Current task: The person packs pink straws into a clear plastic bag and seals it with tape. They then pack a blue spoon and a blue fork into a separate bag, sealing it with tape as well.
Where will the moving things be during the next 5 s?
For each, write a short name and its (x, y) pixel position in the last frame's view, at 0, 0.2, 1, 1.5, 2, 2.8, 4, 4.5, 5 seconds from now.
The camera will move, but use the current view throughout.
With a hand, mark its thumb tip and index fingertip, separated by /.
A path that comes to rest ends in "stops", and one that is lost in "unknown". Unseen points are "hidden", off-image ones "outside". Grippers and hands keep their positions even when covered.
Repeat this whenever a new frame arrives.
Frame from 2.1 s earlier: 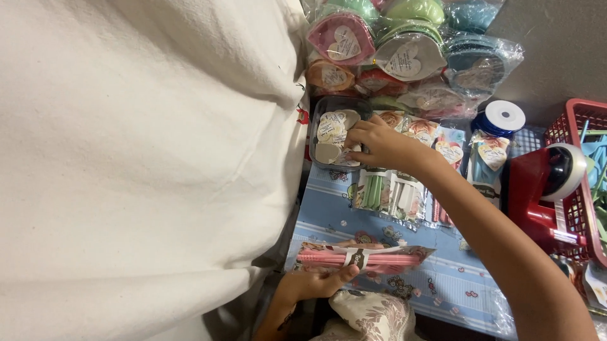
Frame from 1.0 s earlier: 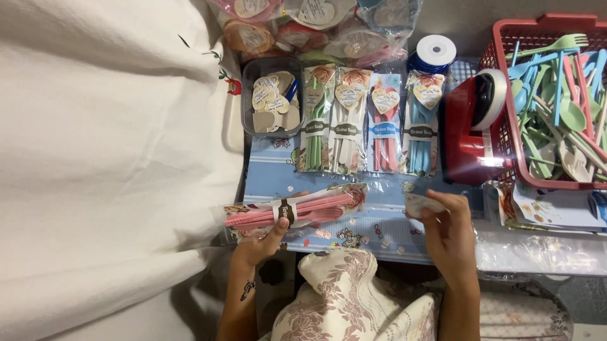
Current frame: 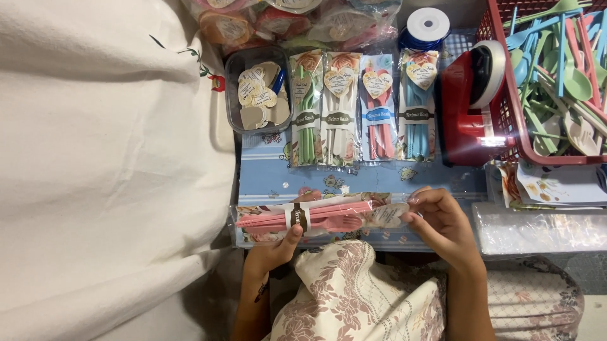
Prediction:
clear bag of pink cutlery: (313, 216) (313, 219) (306, 216) (306, 216) (306, 217) (308, 222) (311, 225) (311, 227) (332, 224)
heart-shaped paper tag: (390, 215) (389, 222) (364, 216) (358, 217) (353, 217) (349, 223) (346, 228) (345, 230) (373, 228)
left hand: (288, 231)/(303, 227) (290, 232)/(306, 228) (300, 230)/(313, 227) (305, 228)/(314, 218) (314, 237)/(312, 220) (323, 252)/(319, 236) (315, 253)/(312, 228) (294, 241)/(301, 228) (332, 255)/(330, 236)
right hand: (408, 218)/(412, 207) (407, 221)/(412, 212) (399, 221)/(380, 208) (390, 228)/(373, 207) (386, 232)/(372, 213) (385, 241)/(370, 218) (397, 228)/(371, 222) (402, 230)/(376, 224) (437, 230)/(408, 222)

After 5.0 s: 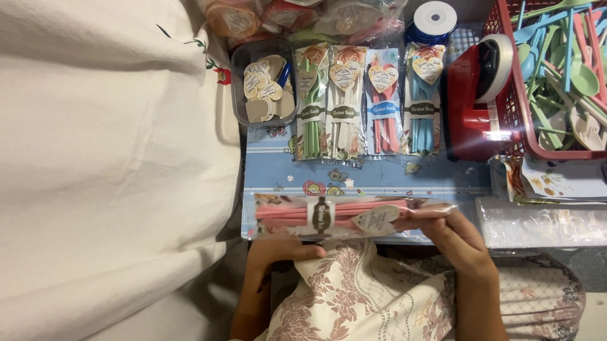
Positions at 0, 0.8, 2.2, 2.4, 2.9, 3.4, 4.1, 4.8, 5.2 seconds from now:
clear bag of pink cutlery: (337, 215) (469, 218) (441, 202) (431, 184) (407, 176) (403, 172) (402, 173) (399, 179) (397, 180)
heart-shaped paper tag: (377, 220) (509, 242) hidden hidden hidden hidden hidden hidden hidden
left hand: (336, 246)/(333, 228) (365, 239)/(379, 205) (414, 185)/(459, 175) (403, 228)/(436, 204) (381, 237)/(385, 227) (380, 238)/(384, 232) (374, 231)/(379, 232) (374, 234)/(371, 234) (376, 236)/(370, 238)
right hand: (440, 222)/(412, 214) (598, 286)/(578, 267) (492, 275)/(504, 269) (458, 248)/(461, 243) (417, 245)/(426, 238) (415, 232)/(414, 231) (415, 234)/(415, 234) (408, 242)/(413, 243) (408, 242)/(420, 245)

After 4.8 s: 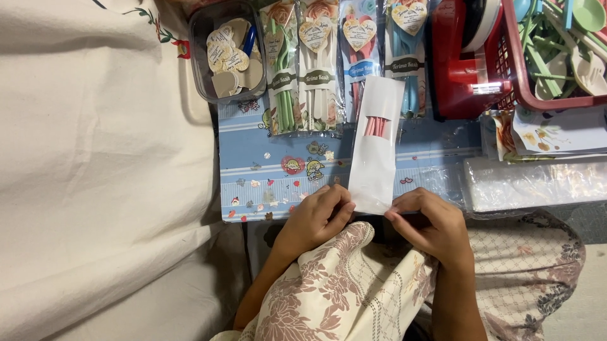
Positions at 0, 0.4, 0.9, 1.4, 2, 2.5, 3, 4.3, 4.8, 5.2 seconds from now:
left hand: (351, 208)/(349, 207) (353, 209)/(348, 212) (348, 203)/(365, 196) stops
right hand: (387, 213)/(393, 213) (389, 213)/(401, 214) (393, 204)/(381, 196) (485, 169)/(490, 135) (500, 109)/(486, 60) (524, 67)/(520, 56) (519, 78)/(520, 65) (494, 116)/(489, 108) (494, 120)/(484, 108) (494, 125)/(487, 107)

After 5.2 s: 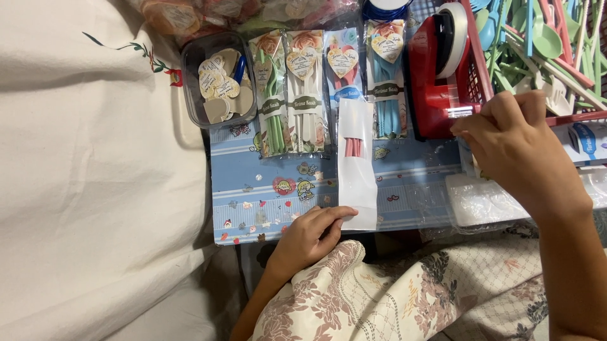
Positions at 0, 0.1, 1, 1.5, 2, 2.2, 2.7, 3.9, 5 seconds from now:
right hand: (468, 144)/(461, 128) (468, 145)/(461, 128) (463, 141)/(461, 126) (461, 141)/(462, 129) (459, 140)/(461, 127) (459, 140)/(459, 128) (461, 142)/(461, 129) (472, 149)/(467, 131) (457, 144)/(476, 118)

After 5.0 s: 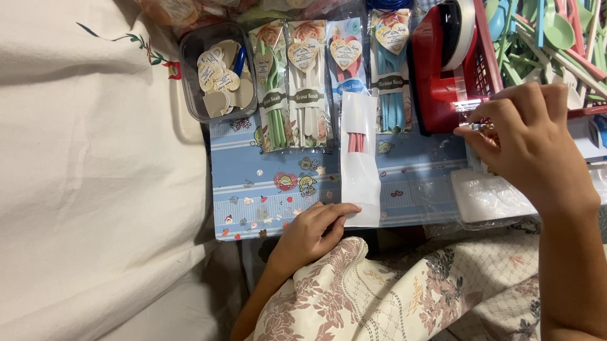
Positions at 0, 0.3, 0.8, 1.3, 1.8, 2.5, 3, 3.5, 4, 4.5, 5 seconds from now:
piece of clear tape: hidden hidden hidden hidden hidden (459, 118) (443, 144) (438, 217) (390, 219) (365, 206) (359, 201)
right hand: (463, 139)/(484, 112) (466, 140)/(479, 115) (467, 135)/(468, 124) (461, 130)/(466, 125) (456, 125)/(469, 130) (455, 130)/(468, 131) (451, 150)/(471, 149) (450, 217)/(467, 213) (399, 221)/(415, 220) (372, 204)/(382, 214) (363, 199)/(372, 206)

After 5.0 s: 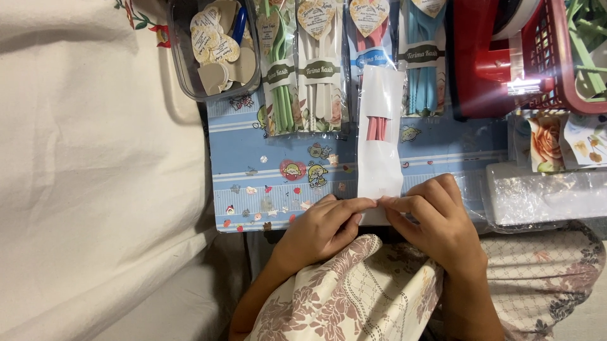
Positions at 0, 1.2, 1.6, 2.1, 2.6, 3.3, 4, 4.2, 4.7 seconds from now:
clear bag of pink cutlery: (380, 146) (371, 136) (373, 141) (378, 176) (461, 136) (392, 51) (395, 43) stops
heart-shaped paper tag: hidden hidden hidden hidden hidden (396, 11) outside stops
left hand: (358, 220)/(373, 204) (359, 213)/(369, 199) (358, 220)/(368, 203) (343, 234)/(359, 234) (422, 125)/(455, 86) (415, 146)/(427, 95) (416, 158)/(433, 103) (408, 207)/(423, 162) (398, 216)/(410, 178)
right hand: (384, 198)/(394, 207) (372, 229)/(371, 200) (380, 263)/(376, 242) outside (428, 245)/(421, 248) (417, 235)/(404, 227) (417, 231)/(406, 231) (418, 233)/(414, 240) (500, 298)/(498, 281)

